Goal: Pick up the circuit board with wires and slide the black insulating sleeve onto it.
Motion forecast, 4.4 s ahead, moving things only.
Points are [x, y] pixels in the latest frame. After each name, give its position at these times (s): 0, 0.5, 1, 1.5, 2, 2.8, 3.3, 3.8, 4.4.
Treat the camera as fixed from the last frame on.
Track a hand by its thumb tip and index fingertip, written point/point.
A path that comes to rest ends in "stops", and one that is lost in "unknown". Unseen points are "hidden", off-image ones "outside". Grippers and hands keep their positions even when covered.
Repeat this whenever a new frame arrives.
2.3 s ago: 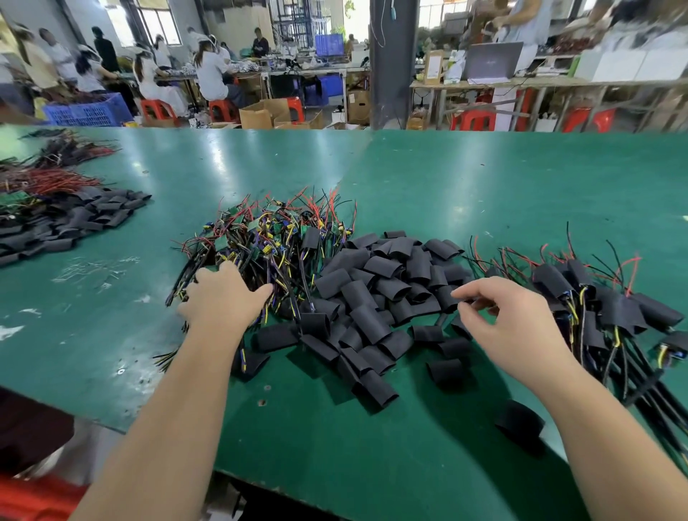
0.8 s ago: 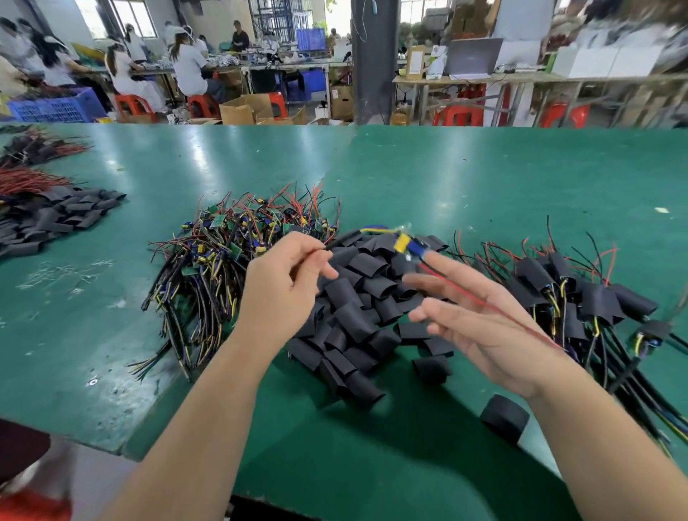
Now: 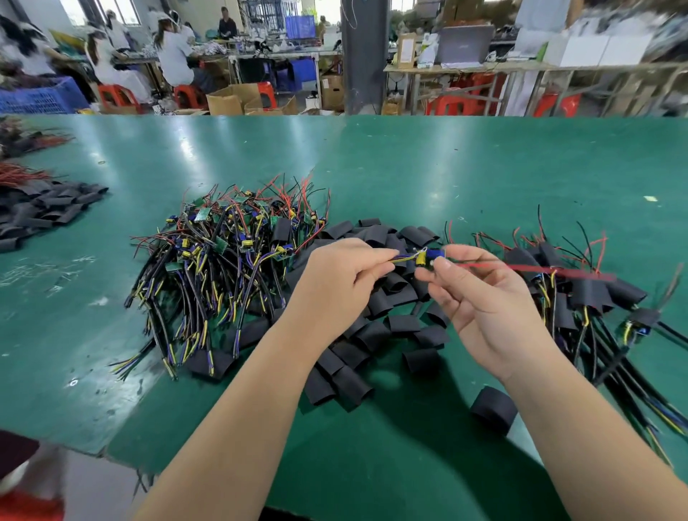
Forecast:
circuit board with wires: [428, 258] [400, 284] [347, 259] [352, 262] [342, 252] [370, 267] [407, 276] [413, 280] [413, 284]
black insulating sleeve: hidden hidden hidden [374, 326] [465, 265] [478, 246] [440, 269] [433, 275] [428, 281]
left hand: [386, 259]/[395, 246] [372, 278]/[373, 281] [312, 260]/[318, 262] [316, 261]/[323, 265] [305, 252]/[315, 257] [333, 264]/[341, 269] [371, 277]/[378, 286] [378, 280]/[387, 272] [381, 288]/[391, 280]
right hand: [441, 266]/[445, 252] [398, 290]/[407, 299] [340, 358]/[331, 324] [372, 329]/[366, 308] [433, 273]/[468, 278] [510, 234]/[486, 236] [434, 271]/[432, 257] [430, 267]/[421, 267] [422, 273]/[416, 271]

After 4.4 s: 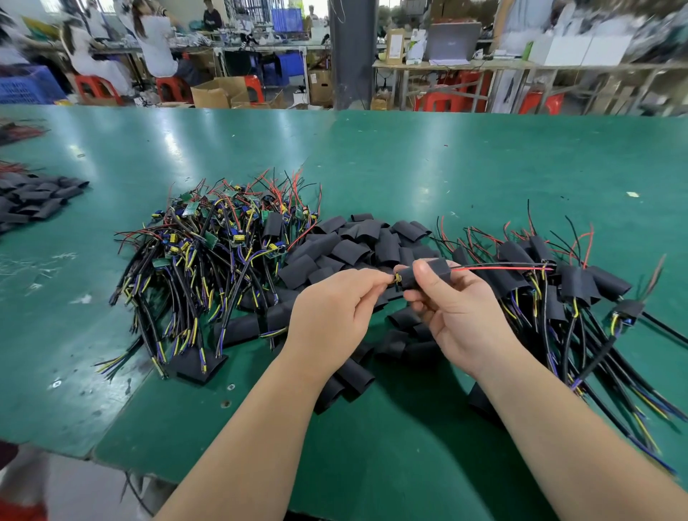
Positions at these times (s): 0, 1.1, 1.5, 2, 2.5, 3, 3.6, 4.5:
circuit board with wires: [410, 277] [404, 278] [394, 282] [406, 278] [408, 272] [403, 276] [498, 225] [457, 275]
black insulating sleeve: [425, 274] [413, 277] [401, 281] [412, 278] [414, 271] [408, 275] [504, 223] [457, 274]
left hand: [377, 281]/[388, 274] [384, 274]/[384, 281] [378, 278]/[365, 290] [381, 280]/[371, 273] [382, 279]/[385, 264] [379, 281]/[362, 267] [324, 251]/[319, 255] [271, 251]/[277, 249]
right hand: [420, 266]/[413, 265] [423, 252]/[408, 273] [416, 256]/[402, 274] [400, 278]/[401, 262] [404, 279]/[403, 257] [391, 285]/[390, 256] [500, 219]/[504, 230] [455, 293]/[468, 298]

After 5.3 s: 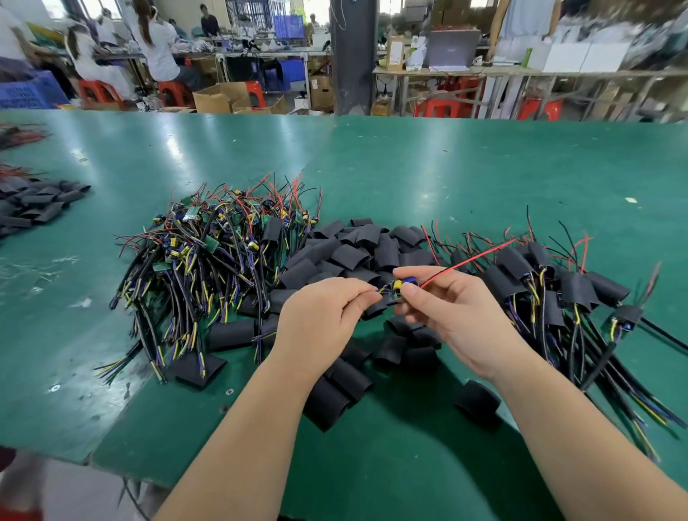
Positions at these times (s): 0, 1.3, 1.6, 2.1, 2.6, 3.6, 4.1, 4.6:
circuit board with wires: [403, 287] [349, 259] [353, 261] [361, 267] [376, 275] [391, 285] [388, 280] [382, 285]
black insulating sleeve: hidden [384, 316] [393, 310] [440, 269] [507, 244] [430, 269] [425, 271] [412, 281]
left hand: [374, 291]/[377, 288] [326, 265]/[333, 273] [331, 265]/[335, 274] [338, 268]/[341, 276] [348, 274]/[354, 281] [363, 281]/[368, 285] [360, 277]/[365, 284] [356, 280]/[362, 287]
right hand: [404, 292]/[392, 276] [370, 321]/[377, 287] [389, 307]/[384, 297] [410, 279]/[455, 301] [525, 233]/[492, 239] [428, 270]/[422, 250] [426, 273]/[426, 267] [412, 290]/[413, 272]

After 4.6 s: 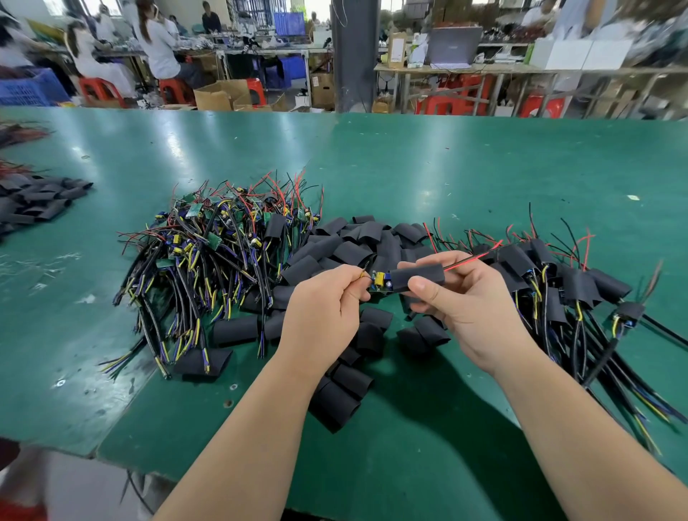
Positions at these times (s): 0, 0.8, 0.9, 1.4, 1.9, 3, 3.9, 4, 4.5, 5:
circuit board with wires: [386, 280] [399, 281] [405, 277] [407, 275] [408, 276] [548, 239] hidden hidden hidden hidden
black insulating sleeve: [416, 276] [413, 280] [419, 277] [421, 274] [419, 276] [548, 237] hidden hidden hidden hidden
circuit board with wires: hidden hidden hidden hidden hidden hidden hidden hidden [317, 173] [421, 231]
left hand: [359, 276]/[365, 283] [374, 278]/[376, 276] [376, 275]/[374, 260] [379, 275]/[390, 266] [386, 278]/[394, 274] [273, 286]/[245, 259] [275, 280]/[270, 301] [270, 276]/[270, 299] [287, 248]/[289, 250] [341, 267]/[346, 259]
right hand: [415, 286]/[416, 267] [412, 278]/[411, 272] [418, 270]/[412, 270] [425, 267]/[418, 269] [429, 260]/[405, 272] [540, 239]/[547, 226] [470, 328]/[467, 307] [468, 329]/[468, 307] [516, 257]/[505, 248] [419, 316]/[409, 276]

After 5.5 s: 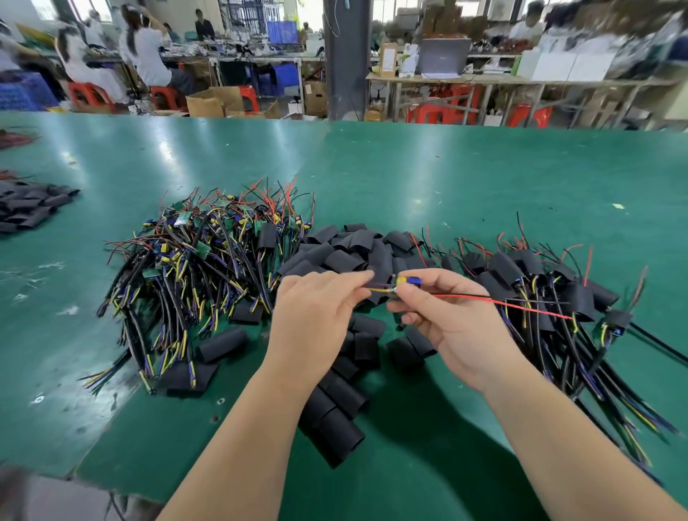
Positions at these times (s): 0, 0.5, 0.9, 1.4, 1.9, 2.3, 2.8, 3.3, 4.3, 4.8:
circuit board with wires: [406, 285] [367, 272] [334, 256] [345, 259] [360, 268] [352, 263] [382, 277] [395, 285] [391, 284] hidden
black insulating sleeve: hidden hidden [413, 288] [453, 266] [500, 241] [505, 236] [421, 267] [407, 283] [396, 283] hidden
left hand: [363, 285]/[368, 271] [342, 281]/[347, 281] [311, 269]/[318, 269] [319, 270]/[326, 268] [327, 272]/[332, 270] [319, 270]/[327, 268] [353, 279]/[357, 277] [358, 285]/[367, 290] [366, 291]/[365, 286] [266, 285]/[263, 271]
right hand: [404, 291]/[398, 278] [410, 309]/[418, 295] [394, 290]/[391, 283] [374, 276]/[398, 284] [532, 233]/[509, 236] [541, 229]/[494, 221] [415, 270]/[417, 256] [394, 278]/[398, 274] [378, 292]/[396, 244] [522, 260]/[543, 244]

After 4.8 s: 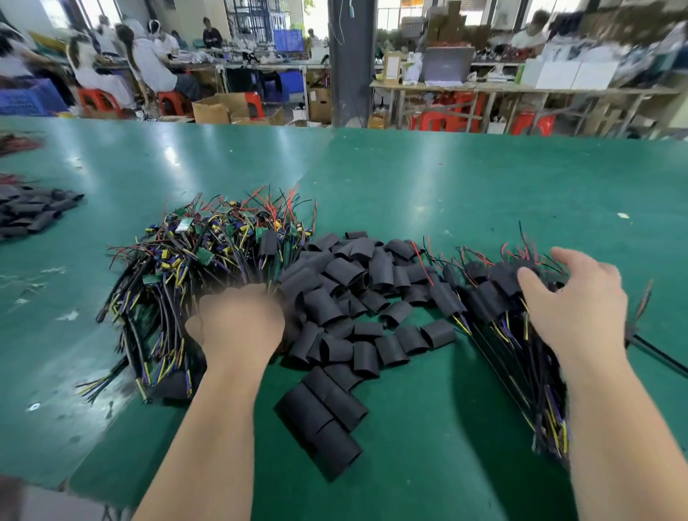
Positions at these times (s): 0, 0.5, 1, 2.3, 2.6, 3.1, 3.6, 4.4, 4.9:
circuit board with wires: hidden hidden [430, 282] [405, 292] [384, 280] [360, 280] [355, 275] [366, 290] [377, 300]
black insulating sleeve: hidden hidden hidden hidden hidden hidden [424, 298] [498, 266] [446, 280]
left hand: [265, 293]/[262, 279] [277, 270]/[273, 249] [339, 369]/[348, 348] [327, 274]/[334, 272] [365, 288]/[357, 296] [336, 290]/[338, 301] [329, 286]/[339, 289] [332, 294]/[344, 302] [345, 295]/[356, 307]
right hand: [525, 271]/[547, 254] [472, 278]/[458, 264] [409, 282]/[393, 280] [408, 283]/[409, 298] [405, 291]/[393, 286] [374, 277]/[391, 272] [412, 275]/[417, 304] [518, 259]/[494, 255] [446, 278]/[447, 262]

